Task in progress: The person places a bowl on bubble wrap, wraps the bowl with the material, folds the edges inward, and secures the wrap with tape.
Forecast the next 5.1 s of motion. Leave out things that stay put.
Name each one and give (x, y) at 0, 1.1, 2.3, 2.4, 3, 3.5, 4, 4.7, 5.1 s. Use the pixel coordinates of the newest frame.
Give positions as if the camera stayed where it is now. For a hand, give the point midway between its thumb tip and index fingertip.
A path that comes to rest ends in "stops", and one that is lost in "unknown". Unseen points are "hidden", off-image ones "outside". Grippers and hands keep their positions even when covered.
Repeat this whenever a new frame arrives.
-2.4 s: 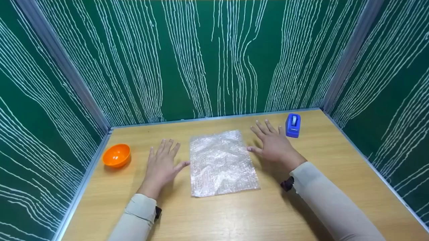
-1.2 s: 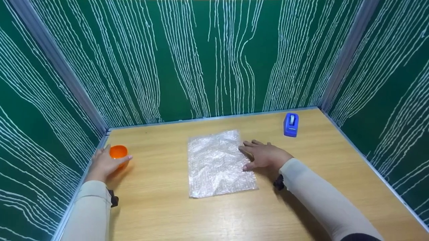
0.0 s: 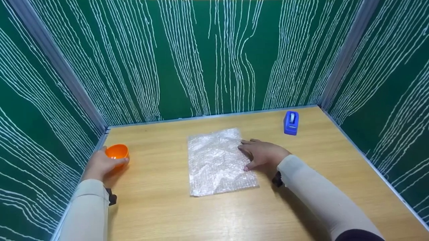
orange plastic bowl: (117, 155) (163, 139) (212, 149) (213, 150) (218, 154) stops
left hand: (124, 152) (172, 139) (221, 146) (224, 147) (226, 151) (225, 156) stops

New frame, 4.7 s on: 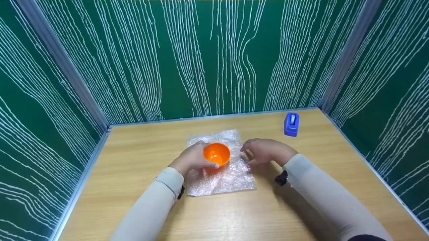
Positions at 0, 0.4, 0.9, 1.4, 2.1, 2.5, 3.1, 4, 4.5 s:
clear bubble wrap sheet: (221, 169) (221, 169) (221, 169) (219, 169) (219, 169) (218, 169) (215, 168) (211, 166) (211, 164)
left hand: (225, 156) (224, 157) (224, 156) (226, 156) (225, 156) (225, 155) (226, 157) (219, 146) (221, 146)
right hand: (252, 158) (254, 169) (256, 182) (256, 181) (257, 174) (255, 168) (244, 158) (227, 147) (224, 148)

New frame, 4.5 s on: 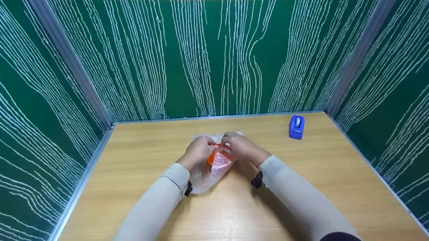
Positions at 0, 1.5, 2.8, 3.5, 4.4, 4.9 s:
right hand: (228, 149) (252, 136) (251, 139) (251, 138) (236, 130) (229, 145)

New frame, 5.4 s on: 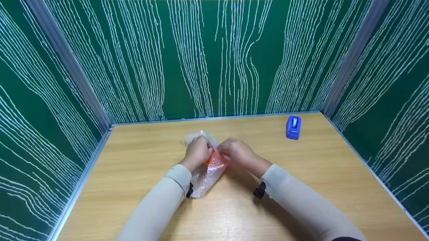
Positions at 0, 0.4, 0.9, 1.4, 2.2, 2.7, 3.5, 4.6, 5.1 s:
left hand: (220, 149) (221, 149) (217, 143) (194, 137) (195, 138) (199, 137) (213, 141) (228, 156) (225, 157)
right hand: (227, 152) (227, 158) (229, 161) (229, 162) (229, 162) (230, 162) (229, 160) (230, 154) (230, 156)

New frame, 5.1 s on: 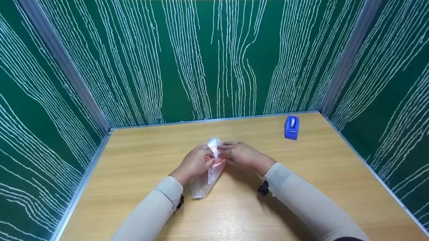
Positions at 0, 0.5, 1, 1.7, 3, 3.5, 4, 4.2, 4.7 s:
clear bubble wrap sheet: (210, 169) (209, 168) (207, 168) (208, 167) (213, 158) (212, 157) (213, 157) stops
left hand: (224, 158) (216, 162) (205, 178) (206, 187) (213, 157) stops
right hand: (229, 158) (230, 159) (230, 159) (230, 158) (229, 159) (228, 157) (229, 157) (230, 155) (243, 142)

